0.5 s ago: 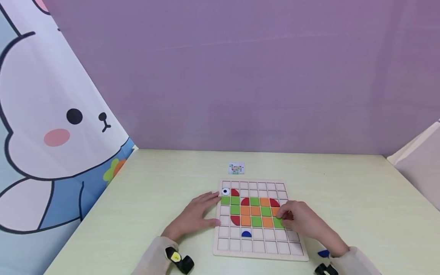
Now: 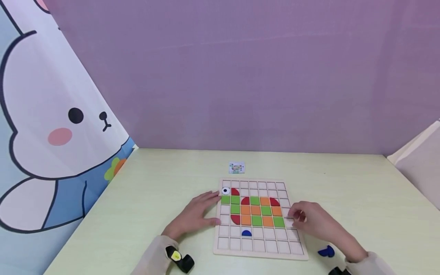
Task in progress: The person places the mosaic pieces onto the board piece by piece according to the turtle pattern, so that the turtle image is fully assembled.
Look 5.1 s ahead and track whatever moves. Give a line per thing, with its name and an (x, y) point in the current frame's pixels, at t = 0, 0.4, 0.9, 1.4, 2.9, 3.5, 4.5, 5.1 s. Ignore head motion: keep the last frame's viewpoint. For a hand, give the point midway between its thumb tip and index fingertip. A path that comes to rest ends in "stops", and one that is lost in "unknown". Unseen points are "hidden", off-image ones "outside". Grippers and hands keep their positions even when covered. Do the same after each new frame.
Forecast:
blue semicircle tile: (323, 252) (323, 252) (323, 252) (316, 242) (306, 235) (307, 239) (285, 227) (280, 235)
right hand: (290, 224) (307, 236) (319, 250) (315, 245) (306, 239) (305, 241) (283, 230) (278, 235)

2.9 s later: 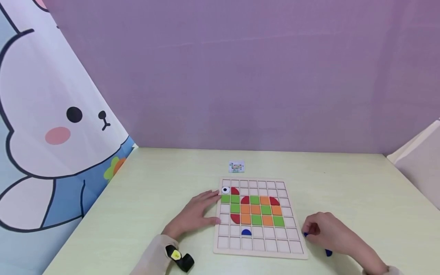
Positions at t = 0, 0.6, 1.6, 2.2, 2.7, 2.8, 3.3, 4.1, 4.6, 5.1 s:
blue semicircle tile: (306, 235) (307, 238) (285, 227) (280, 234) stops
blue semicircle tile: (329, 252) (329, 252) (329, 252) (329, 252) (329, 252) (329, 252) (329, 252) (328, 249) (321, 244) (320, 241)
right hand: (305, 238) (305, 241) (283, 229) (278, 234) (278, 233) (279, 232) (302, 234) (324, 251) (320, 247) (318, 245)

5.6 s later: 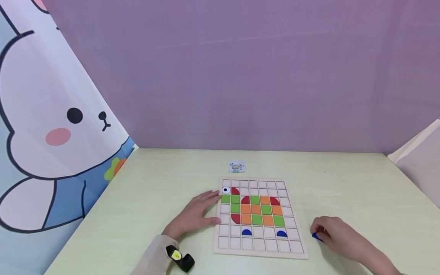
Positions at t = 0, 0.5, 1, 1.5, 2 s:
blue semicircle tile: (317, 237) (297, 214) (288, 210) stops
right hand: (314, 236) (294, 214) (285, 209) stops

